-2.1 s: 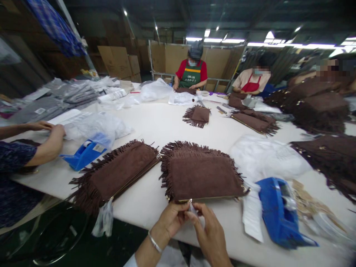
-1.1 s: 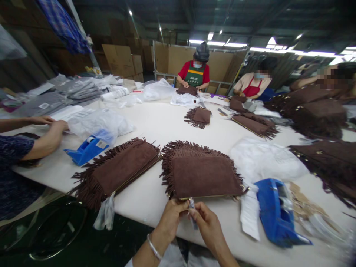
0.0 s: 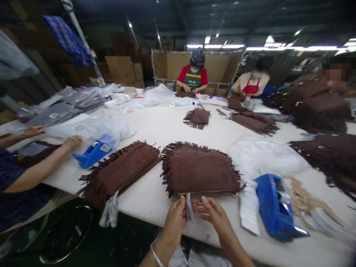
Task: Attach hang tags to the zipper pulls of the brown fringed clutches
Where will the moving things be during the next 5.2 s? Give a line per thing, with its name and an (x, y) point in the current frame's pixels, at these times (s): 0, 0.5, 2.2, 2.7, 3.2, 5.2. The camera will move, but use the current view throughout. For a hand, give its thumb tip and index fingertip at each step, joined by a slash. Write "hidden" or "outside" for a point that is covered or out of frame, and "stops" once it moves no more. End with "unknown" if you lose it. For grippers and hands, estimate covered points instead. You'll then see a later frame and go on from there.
brown fringed clutch: (201, 173) (203, 171) (179, 168) (121, 170) (127, 162) (127, 162)
brown fringed clutch: hidden hidden (199, 159) (199, 159) (201, 162) (196, 172)
small clear plastic sleeve: (189, 208) (190, 209) (142, 216) (116, 202) (117, 200) hidden
left hand: (183, 195)/(191, 198) (184, 194)/(190, 198) (138, 187)/(137, 173) unknown
right hand: (204, 200)/(201, 201) (195, 219)/(194, 228) (188, 178)/(189, 176) (139, 165)/(142, 167) (193, 181)/(189, 175) (262, 235)/(256, 229)

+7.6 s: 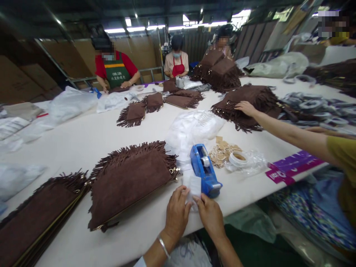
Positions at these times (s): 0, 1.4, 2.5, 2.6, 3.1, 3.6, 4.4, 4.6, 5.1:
small clear plastic sleeve: (193, 193) (194, 196) (194, 218) (182, 225) (138, 257) outside outside outside outside
left hand: (188, 202)/(190, 191) (183, 195)/(189, 185) (177, 226)/(179, 202) (176, 235)/(177, 210) (133, 261)/outside (102, 265)/outside outside outside outside
right hand: (198, 197)/(196, 202) (203, 202)/(202, 200) (197, 215)/(201, 222) (185, 219)/(189, 227) (146, 232)/(150, 238) (106, 256)/(113, 256) (94, 238)/(103, 236) (82, 249)/(92, 247) (78, 255)/(88, 253)

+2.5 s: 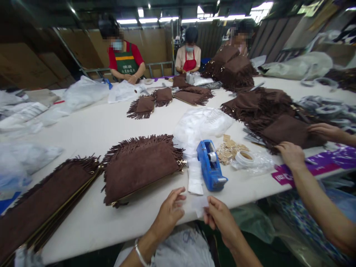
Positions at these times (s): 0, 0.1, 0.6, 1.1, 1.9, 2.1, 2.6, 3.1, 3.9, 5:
small clear plastic sleeve: (199, 205) (188, 209) (147, 231) (119, 236) (95, 256) (92, 257) (95, 256) (101, 250) (106, 236) (111, 216)
left hand: (183, 210)/(186, 189) (183, 217)/(184, 196) (143, 234)/(143, 239) (116, 233)/(117, 244) (96, 245)/(98, 251) (93, 246)/(98, 250) (97, 244)/(99, 248) (103, 239)/(104, 244) (104, 230)/(112, 230) (102, 213)/(112, 205)
right hand: (203, 202)/(206, 210) (191, 204)/(194, 212) (155, 211)/(158, 218) (120, 227)/(126, 228) (109, 211)/(117, 211) (100, 217)/(108, 218) (98, 222)/(105, 222) (102, 222)/(109, 223) (104, 219)/(113, 222) (116, 205)/(121, 212)

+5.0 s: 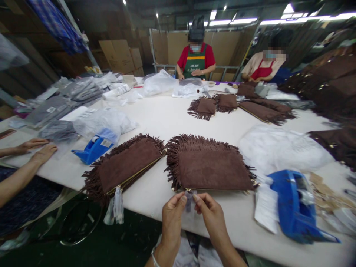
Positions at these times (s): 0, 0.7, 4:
right hand: (196, 196)/(195, 203) (195, 201)/(192, 198) (317, 254)/outside

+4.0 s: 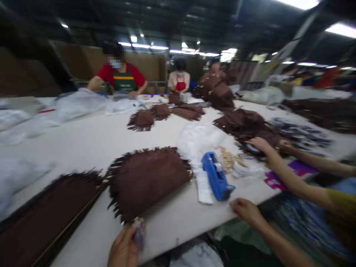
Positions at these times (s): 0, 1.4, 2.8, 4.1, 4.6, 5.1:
small clear plastic sleeve: hidden (129, 241) (135, 237) (136, 242) (136, 241) (138, 243)
right hand: (228, 203)/(233, 211) (136, 222)/(131, 225) (138, 227)/(136, 228) (137, 232)/(137, 229) (138, 230)/(141, 229) (138, 231)/(141, 232)

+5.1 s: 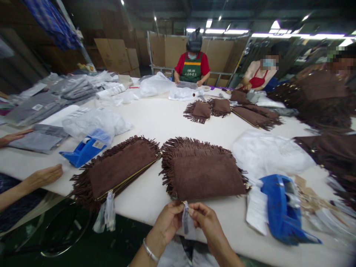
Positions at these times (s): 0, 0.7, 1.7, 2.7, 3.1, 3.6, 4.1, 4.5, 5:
small clear plastic sleeve: (186, 219) (184, 221) (191, 225) (190, 231) (189, 231) (189, 231) (188, 231) (184, 229) (187, 224)
right hand: (189, 210)/(189, 211) (189, 213)/(192, 216) (213, 200)/(211, 202) (193, 252)/(199, 264) (193, 254)/(201, 266) (193, 253)/(199, 265) (194, 248)/(195, 256) (197, 215)/(188, 208) (194, 211)/(186, 207)

